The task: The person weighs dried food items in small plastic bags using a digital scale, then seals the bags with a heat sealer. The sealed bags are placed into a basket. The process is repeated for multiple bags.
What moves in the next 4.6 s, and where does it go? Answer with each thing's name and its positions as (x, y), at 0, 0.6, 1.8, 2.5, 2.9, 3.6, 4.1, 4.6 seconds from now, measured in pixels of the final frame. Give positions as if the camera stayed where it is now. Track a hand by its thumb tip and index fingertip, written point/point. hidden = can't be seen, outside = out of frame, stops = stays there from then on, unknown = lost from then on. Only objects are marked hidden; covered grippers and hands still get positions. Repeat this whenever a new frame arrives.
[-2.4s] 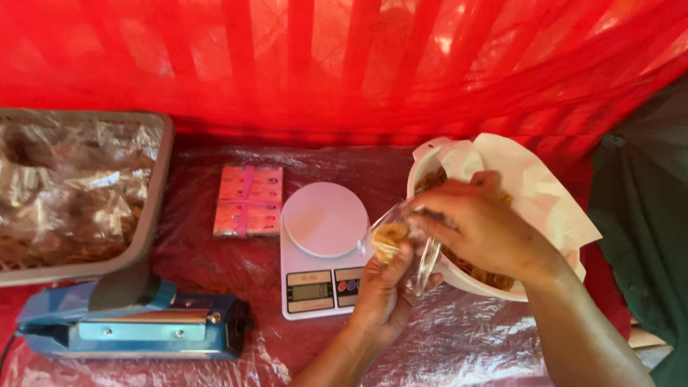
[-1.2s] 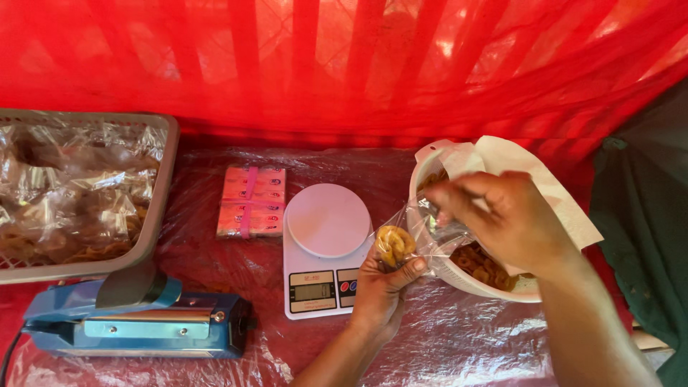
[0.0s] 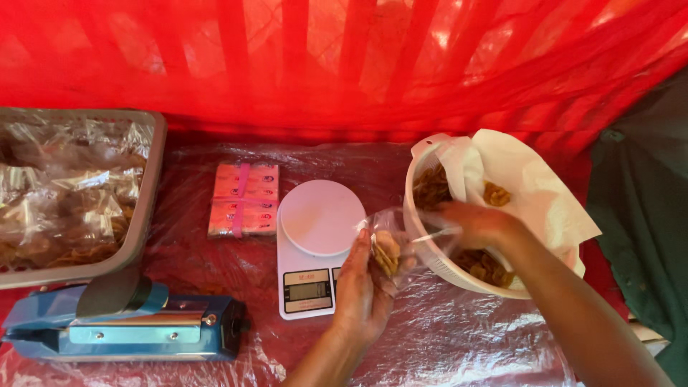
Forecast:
small clear plastic bag of chips: (403, 243) (411, 236) (401, 227) (415, 229) (408, 228) stops
left hand: (365, 237)/(390, 242) (378, 237)/(396, 239) (386, 237)/(390, 220) (378, 232)/(391, 233) (373, 228)/(389, 231) (374, 234)/(387, 232) stops
right hand: (438, 256)/(410, 208) (422, 238)/(421, 238) (429, 238)/(418, 217) (453, 217)/(441, 203) (439, 233)/(435, 221) (439, 227)/(442, 226) (445, 227)/(453, 226) (457, 217)/(449, 206)

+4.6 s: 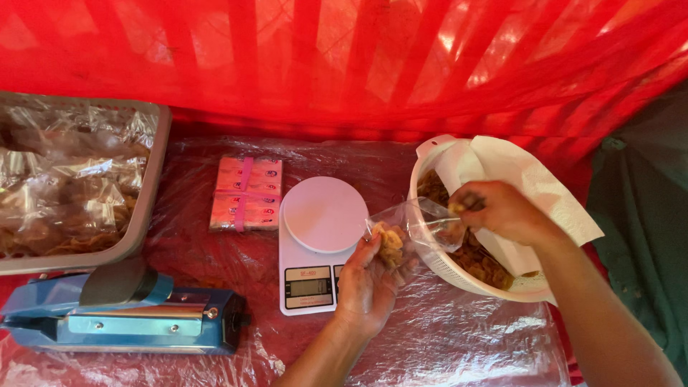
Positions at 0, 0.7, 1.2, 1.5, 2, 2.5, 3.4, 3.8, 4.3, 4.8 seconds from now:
small clear plastic bag of chips: (410, 232) (403, 231) (413, 233) (408, 225) (413, 227) (408, 231) (410, 230) (410, 226) (411, 227) (384, 237)
left hand: (375, 234)/(389, 229) (375, 230)/(392, 225) (364, 231)/(401, 224) (386, 237)/(398, 228) (373, 231)/(384, 222) (365, 229)/(387, 228) (371, 227)/(403, 220) (354, 229)/(398, 218) (382, 228)/(396, 222) (356, 228)/(384, 229)
right hand: (459, 219)/(452, 207) (441, 231)/(433, 212) (439, 231)/(435, 217) (444, 248)/(437, 229) (434, 243)/(429, 235) (458, 219)/(457, 214) (424, 215)/(412, 198) (433, 212)/(425, 198) (464, 228)/(455, 200) (448, 260)/(445, 257)

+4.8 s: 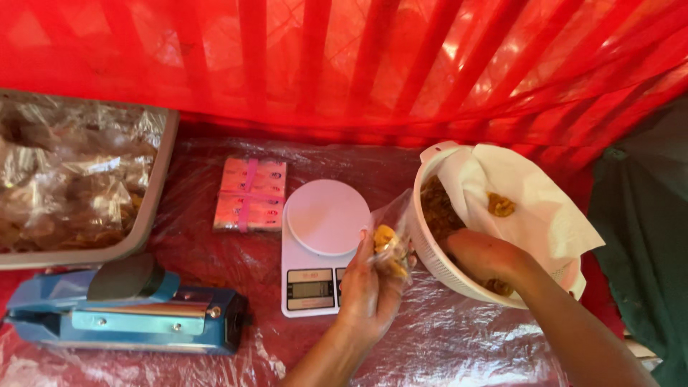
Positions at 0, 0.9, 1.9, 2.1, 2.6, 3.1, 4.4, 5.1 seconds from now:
small clear plastic bag of chips: (390, 239) (403, 242) (398, 244) (398, 236) (388, 224) (336, 196) (347, 210) (333, 204)
left hand: (363, 229)/(390, 230) (360, 232)/(387, 237) (359, 232)/(396, 222) (344, 229)/(391, 216) (366, 250)/(352, 226) (298, 268)/(272, 236) (301, 265)/(288, 238) (297, 266)/(289, 242)
right hand: (454, 263)/(450, 260) (466, 234)/(468, 229) (414, 240)/(423, 222) (430, 258)/(427, 234) (411, 228)/(409, 211) (346, 198)/(345, 189) (376, 208)/(386, 190) (349, 177)/(364, 175)

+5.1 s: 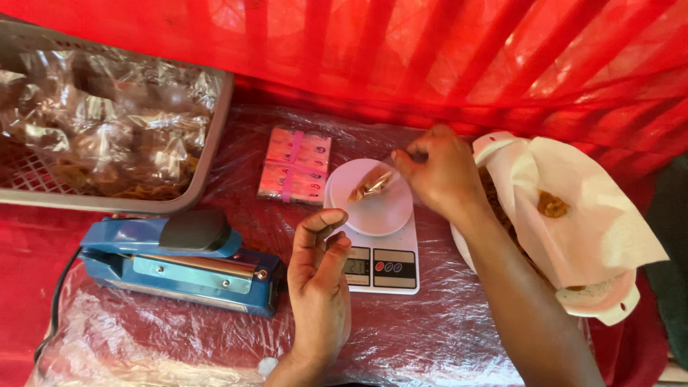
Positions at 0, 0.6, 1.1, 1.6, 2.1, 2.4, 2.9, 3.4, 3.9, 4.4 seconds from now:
small clear plastic bag of chips: (376, 184) (387, 196) (387, 196) (387, 196) (387, 196) (387, 196) (403, 200) (396, 195) (389, 197) (389, 197)
small dried banana chip: hidden hidden hidden hidden hidden (508, 209) (435, 207) hidden hidden hidden
left hand: (340, 241)/(334, 216) (340, 237)/(333, 213) (343, 239)/(334, 215) (356, 236)/(349, 213) (358, 232)/(352, 210) (380, 224)/(374, 204) (413, 201)/(391, 197) (408, 211)/(391, 191) (376, 219)/(359, 198) (370, 218)/(358, 200)
right hand: (395, 157)/(409, 157) (466, 199)/(485, 192) (450, 204)/(466, 191) (510, 228)/(501, 217) (486, 239)/(483, 240) (512, 216)/(518, 207) (442, 220)/(446, 207) (421, 215)/(413, 201) (496, 205)/(497, 181) (492, 218)/(498, 190)

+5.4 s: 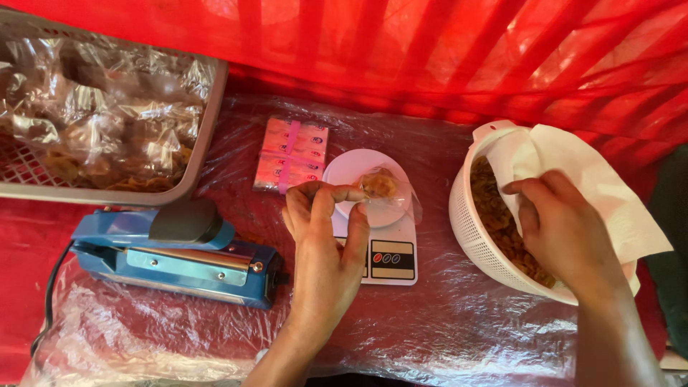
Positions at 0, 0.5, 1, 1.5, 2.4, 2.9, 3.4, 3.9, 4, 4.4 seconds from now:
small clear plastic bag of chips: (383, 188) (403, 189) (443, 216) (424, 222) (406, 218) (409, 232) (405, 237) (406, 231) (406, 232) (398, 239)
left hand: (360, 214)/(355, 191) (389, 212)/(393, 199) (410, 245)/(429, 217) (399, 199)/(390, 202) (382, 224)/(383, 226) (383, 220)/(388, 215) (369, 211)/(378, 211) (363, 206)/(374, 211) (366, 207)/(377, 211) (358, 205)/(365, 194)
right hand: (519, 208)/(506, 196) (413, 198)/(417, 173) (461, 206)/(453, 185) (455, 221)/(454, 168) (443, 204)/(442, 195) (447, 209)/(445, 208) (476, 224)/(449, 203) (466, 224)/(446, 220) (442, 233)/(433, 218) (431, 222)/(425, 214)

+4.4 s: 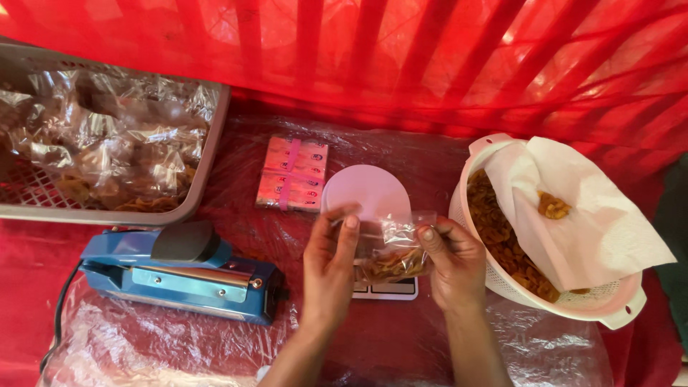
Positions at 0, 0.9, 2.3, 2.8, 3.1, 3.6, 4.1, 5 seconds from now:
small clear plastic bag of chips: (390, 250) (339, 253) (214, 259) (213, 257) (212, 258) (207, 259) (196, 261) (197, 261)
left hand: (352, 219)/(359, 207) (343, 239)/(341, 205) (195, 271)/(149, 255) (190, 268)/(149, 251) (192, 269)/(149, 252) (188, 271)/(143, 254) (209, 273)/(147, 253) (216, 278)/(148, 254)
right hand: (427, 233)/(421, 225) (391, 236)/(349, 232) (222, 208)/(216, 215) (227, 208)/(221, 213) (228, 208)/(223, 212) (224, 223)/(221, 212) (216, 239)/(205, 207) (223, 216)/(211, 211)

